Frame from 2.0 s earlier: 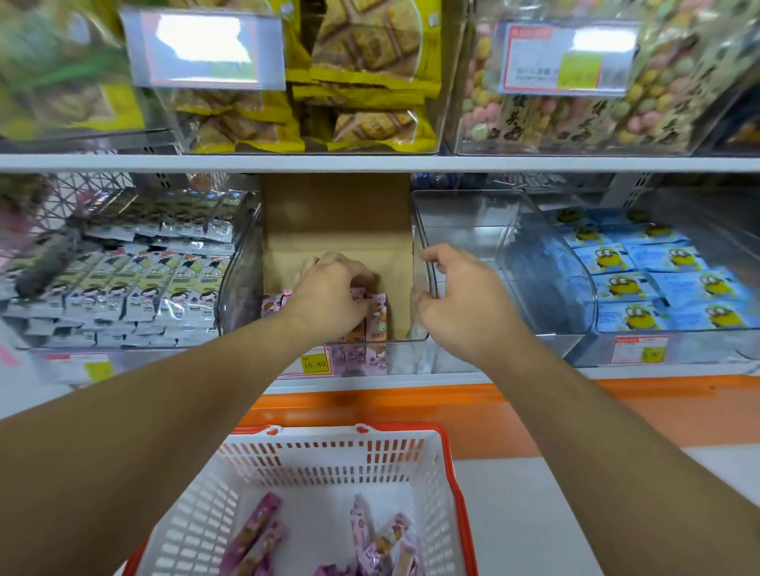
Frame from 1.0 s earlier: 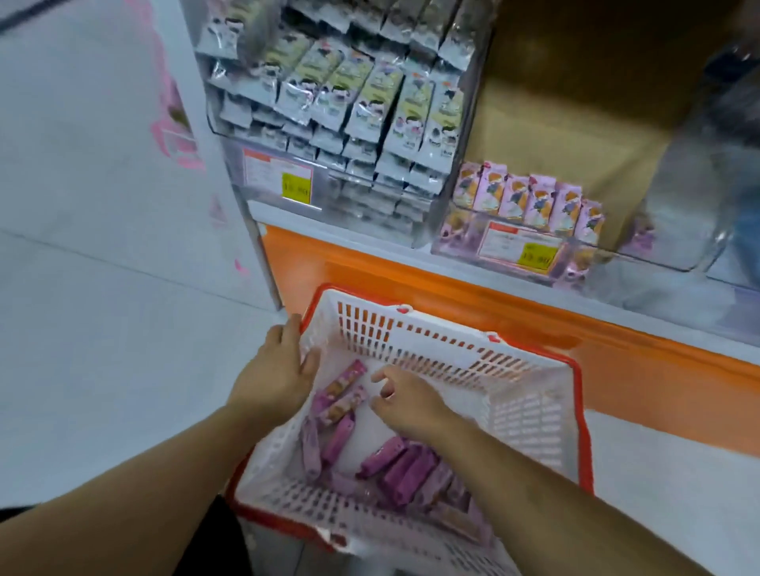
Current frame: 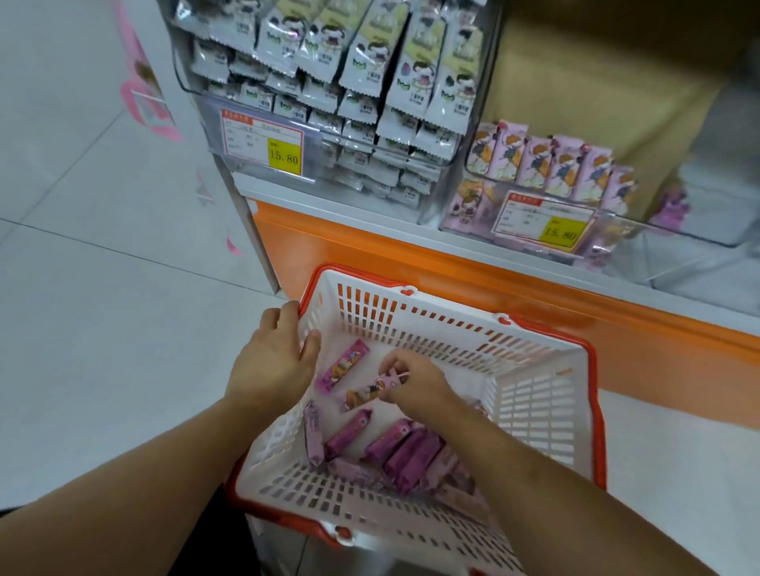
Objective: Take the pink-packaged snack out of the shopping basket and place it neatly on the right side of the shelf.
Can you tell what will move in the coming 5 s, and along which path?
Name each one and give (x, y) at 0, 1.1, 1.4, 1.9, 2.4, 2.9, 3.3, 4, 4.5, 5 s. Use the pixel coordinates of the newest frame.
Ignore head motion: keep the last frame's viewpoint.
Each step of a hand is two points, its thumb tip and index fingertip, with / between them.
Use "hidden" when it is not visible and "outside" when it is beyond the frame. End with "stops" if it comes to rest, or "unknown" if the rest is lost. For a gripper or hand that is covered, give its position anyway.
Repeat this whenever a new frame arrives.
light pink snack bar: (370, 391) (735, 154) (714, 176) (650, 200) (645, 206) stops
light pink snack bar: (313, 432) (313, 432) (313, 432) (313, 432) (313, 432) (313, 432) (313, 432) (312, 434) (368, 389) (574, 250)
left hand: (319, 326)/(300, 304) outside outside/(742, 119) (676, 212)/(672, 163) (701, 182)/(699, 139) (387, 322)/(386, 305) (316, 335)/(305, 295) (318, 335)/(303, 293) (318, 328)/(305, 298) (631, 274)/(593, 229)
right hand: (381, 396)/(383, 378) outside outside outside outside (492, 357)/(476, 342) (345, 432)/(340, 394) (301, 438)/(312, 410) (375, 389)/(366, 349) (583, 190)/(611, 184)

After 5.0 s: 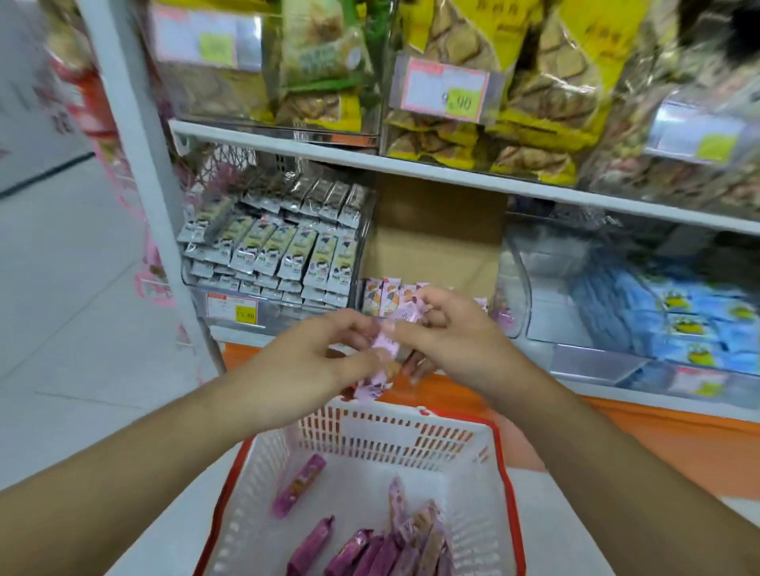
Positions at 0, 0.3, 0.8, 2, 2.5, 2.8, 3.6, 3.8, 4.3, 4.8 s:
light pink snack bar: (387, 352) (397, 311) (388, 277) (372, 290) stops
light pink snack bar: (397, 505) (397, 505) (397, 505) (397, 505) (397, 505) (388, 507) (377, 386) (406, 340) (412, 278) (390, 297)
left hand: (394, 359)/(386, 341) (402, 323)/(396, 309) (360, 343)/(371, 292) (303, 412)/(301, 402) (279, 443)/(262, 400) (278, 442)/(262, 401) (359, 352)/(370, 372) (412, 333)/(405, 327) (375, 317)/(380, 304) (375, 318)/(378, 304)
right hand: (384, 323)/(405, 318) (408, 292)/(412, 271) (390, 261)/(400, 250) (362, 413)/(360, 416) (385, 485)/(384, 469) (377, 498)/(380, 494) (375, 360)/(387, 347) (411, 308)/(424, 295) (412, 261)/(425, 246) (383, 288)/(391, 276)

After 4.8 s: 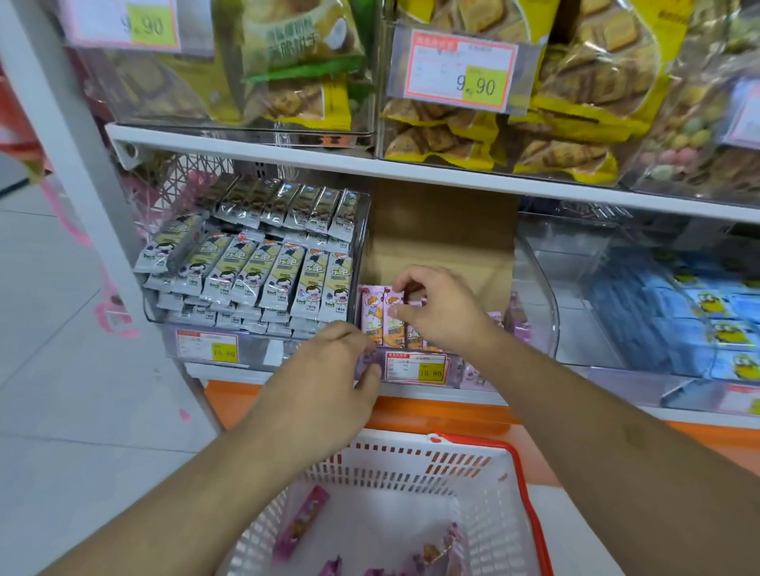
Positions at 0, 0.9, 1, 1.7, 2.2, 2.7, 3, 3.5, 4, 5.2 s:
light pink snack bar: (436, 550) (436, 550) (436, 550) (443, 542) (460, 499) (487, 380) (464, 296) (418, 318) stops
left hand: (379, 355)/(382, 335) (438, 521)/(431, 529) (422, 525)/(415, 540) (431, 552)/(426, 549) (452, 530)/(451, 514) (480, 431)/(478, 397) (400, 364)/(407, 315) (395, 364)/(410, 329) (404, 376)/(421, 323) outside/(441, 561)
right hand: (385, 310)/(393, 295) (505, 523)/(517, 467) (501, 513)/(520, 458) (493, 512)/(525, 457) (505, 523)/(534, 471) (489, 379)/(495, 354) (472, 282)/(484, 264) (418, 313)/(417, 299) (431, 293)/(427, 259) (497, 507)/(521, 464)

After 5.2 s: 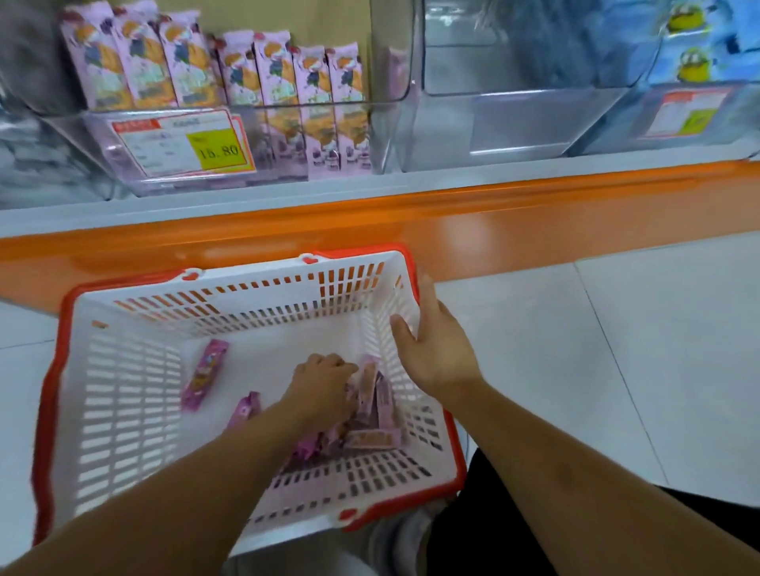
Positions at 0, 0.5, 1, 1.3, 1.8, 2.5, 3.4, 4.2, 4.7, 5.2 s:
light pink snack bar: (340, 422) (341, 418) (316, 354) (241, 256) outside (239, 69) stops
light pink snack bar: (366, 390) (366, 390) (366, 390) (366, 390) (366, 390) (366, 390) (366, 390) (366, 390) (359, 381) (323, 324)
left hand: (356, 397)/(355, 368) (344, 407)/(345, 399) (303, 354)/(311, 314) (230, 242)/(224, 158) (84, 71)/(93, 15) (104, 133)/(126, 89) (298, 297)/(313, 288) (375, 368)/(374, 340) (358, 377)/(360, 368) (310, 338)/(316, 298)
right hand: (389, 312)/(416, 263) (394, 316)/(421, 262) (390, 336)/(415, 276) (294, 261)/(260, 185) outside (205, 56)/(221, 15) (380, 259)/(376, 246) (384, 311)/(407, 253) (387, 314)/(414, 250) (378, 318)/(404, 252)

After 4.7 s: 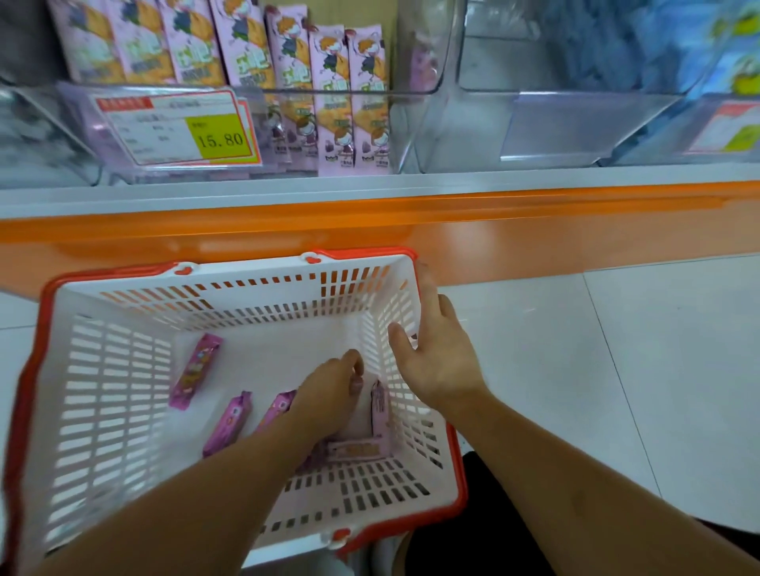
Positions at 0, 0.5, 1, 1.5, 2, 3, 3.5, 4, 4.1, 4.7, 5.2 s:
light pink snack bar: (356, 386) (322, 337) (164, 106) outside (300, 13) (291, 53) stops
light pink snack bar: (380, 411) (380, 411) (380, 411) (380, 411) (380, 411) (380, 411) (380, 411) (381, 411) (381, 411) (347, 363) (322, 208)
left hand: (356, 382)/(359, 373) (311, 348)/(320, 304) (118, 167)/outside outside outside (334, 58)/(376, 15) (343, 387)/(354, 373) (387, 425)/(385, 381) (387, 425)/(386, 391) (349, 349)/(341, 329) (332, 150)/(291, 84)
right hand: (392, 322)/(425, 256) (383, 327)/(415, 258) (221, 180)/(206, 138) outside outside (468, 113)/(448, 82) (399, 351)/(423, 267) (396, 339)/(427, 270) (395, 339)/(427, 270) (388, 344)/(422, 272) (318, 228)/(252, 15)

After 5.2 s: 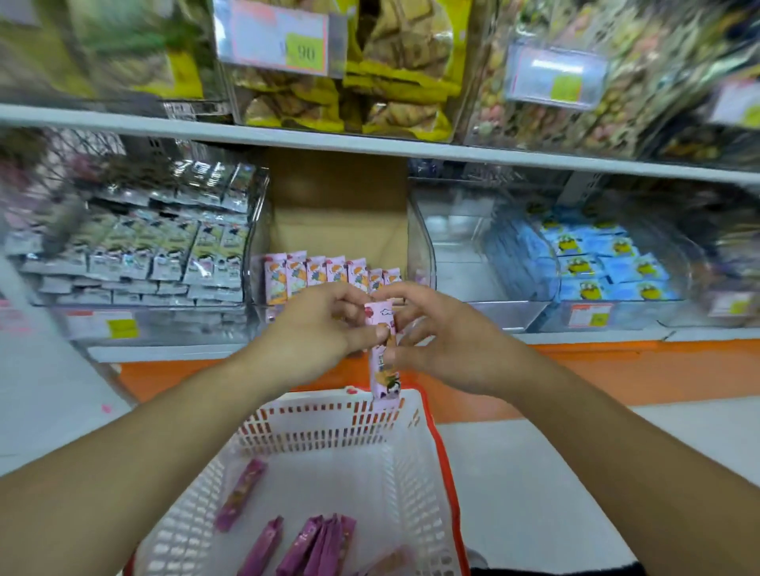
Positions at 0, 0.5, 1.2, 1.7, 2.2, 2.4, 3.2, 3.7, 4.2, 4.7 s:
light pink snack bar: (382, 354) (393, 247) (377, 282) (379, 280) (379, 280) (379, 280) (379, 280) (379, 280) (379, 280) hidden
light pink snack bar: (385, 563) (385, 563) (385, 563) (385, 563) (385, 563) (385, 563) (394, 559) (383, 501) (383, 355) (363, 293)
left hand: (387, 334)/(373, 312) (371, 225)/(377, 217) (345, 273)/(359, 255) (352, 265)/(365, 251) (382, 444)/(389, 440) (364, 506)/(373, 495) (396, 561)/(392, 554) (406, 481)/(379, 503) (370, 357)/(392, 341) (368, 303)/(374, 274)
right hand: (381, 361)/(369, 301) (392, 238)/(393, 211) (365, 272)/(364, 248) (390, 247)/(385, 221) (422, 412)/(417, 379) (418, 451)/(426, 394) (417, 446)/(435, 398) (412, 449)/(433, 396) (393, 336)/(387, 307) (371, 276)/(372, 268)

